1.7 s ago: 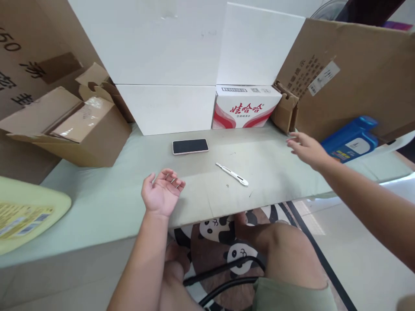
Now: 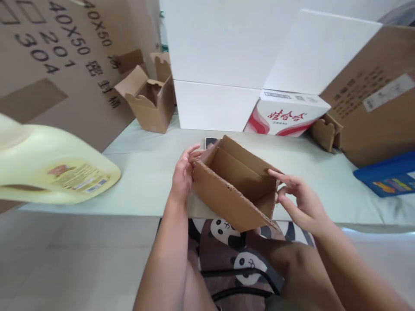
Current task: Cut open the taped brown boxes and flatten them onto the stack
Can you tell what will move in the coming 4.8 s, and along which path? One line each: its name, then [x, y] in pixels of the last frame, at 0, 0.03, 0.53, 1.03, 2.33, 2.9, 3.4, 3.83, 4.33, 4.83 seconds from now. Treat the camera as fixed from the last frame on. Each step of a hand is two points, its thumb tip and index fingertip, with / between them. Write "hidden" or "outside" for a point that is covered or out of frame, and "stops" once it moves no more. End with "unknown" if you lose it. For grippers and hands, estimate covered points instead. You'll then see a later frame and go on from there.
small brown cardboard box: [236, 184] [237, 183] [237, 188] [204, 152] [208, 141] [206, 144] [212, 147] [217, 150] [251, 156] [237, 162]
white utility knife: [269, 181] [269, 181] [269, 181] [269, 181] [266, 174] [264, 177] [278, 170] [280, 175] stops
left hand: [187, 155]/[199, 151] [193, 156]/[204, 154] [213, 164]/[215, 161] [202, 153]/[205, 154] [206, 157]/[209, 152] [207, 157]/[207, 151] unknown
right hand: [277, 195]/[272, 183] [275, 191]/[271, 179] [285, 198]/[266, 189] [265, 204]/[252, 175] [270, 184]/[263, 176] [268, 187]/[258, 178] [277, 181]/[269, 172] [264, 188]/[256, 171] [279, 178]/[272, 164] [263, 190]/[256, 171]

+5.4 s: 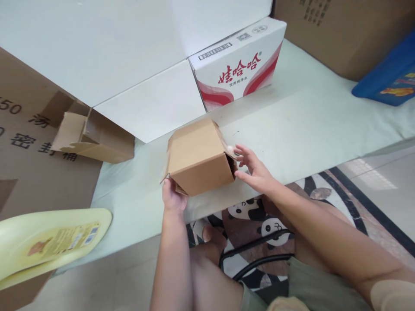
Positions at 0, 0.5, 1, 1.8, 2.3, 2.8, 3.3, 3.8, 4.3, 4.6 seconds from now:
small brown cardboard box: [200, 158] [208, 157] [207, 153] [207, 182] [214, 189] [229, 210] [203, 163] [239, 119] [327, 10] [292, 28]
left hand: [167, 178]/[179, 170] [196, 188]/[189, 171] [174, 177]/[179, 179] [177, 171]/[177, 178] [173, 172]/[173, 179] [192, 181]/[189, 182] [155, 173]/[162, 166] [163, 177]/[165, 176] [175, 174]/[175, 175] [170, 177]/[170, 177]
right hand: [233, 172]/[232, 145] [232, 175]/[234, 143] [240, 159]/[242, 143] [243, 168]/[241, 163] [245, 160]/[241, 152] unknown

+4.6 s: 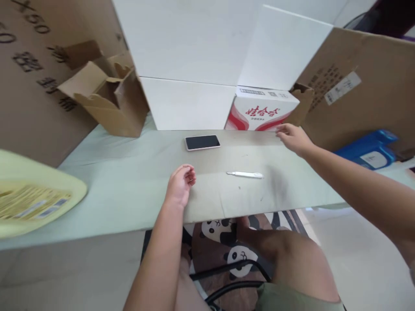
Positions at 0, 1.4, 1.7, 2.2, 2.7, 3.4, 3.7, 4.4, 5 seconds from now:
small brown cardboard box: [109, 99] [222, 172] [228, 167] [229, 179] [218, 158] [191, 163] [184, 153] stops
white utility knife: [245, 175] [245, 175] [245, 175] [245, 175] [245, 175] [232, 174] [229, 177] [220, 186] [221, 185]
left hand: [192, 168]/[191, 169] [162, 167]/[167, 157] [192, 164]/[197, 158] [209, 164]/[209, 159] [184, 168]/[186, 164] [174, 168]/[187, 165] [173, 164]/[185, 158] [177, 167]/[181, 159] [177, 167]/[180, 158]
right hand: [278, 134]/[276, 131] [256, 185]/[261, 180] [261, 173]/[264, 162] [281, 186]/[262, 179] [269, 184]/[255, 162] [246, 177]/[243, 169] [245, 175]/[240, 175] [245, 181]/[234, 182] [247, 179]/[236, 180]

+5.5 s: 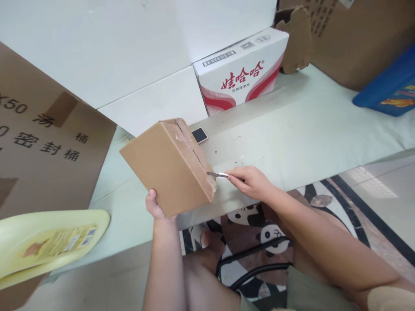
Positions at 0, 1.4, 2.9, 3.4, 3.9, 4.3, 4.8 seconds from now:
small brown cardboard box: [169, 167] [167, 166] [161, 164] [174, 164] stops

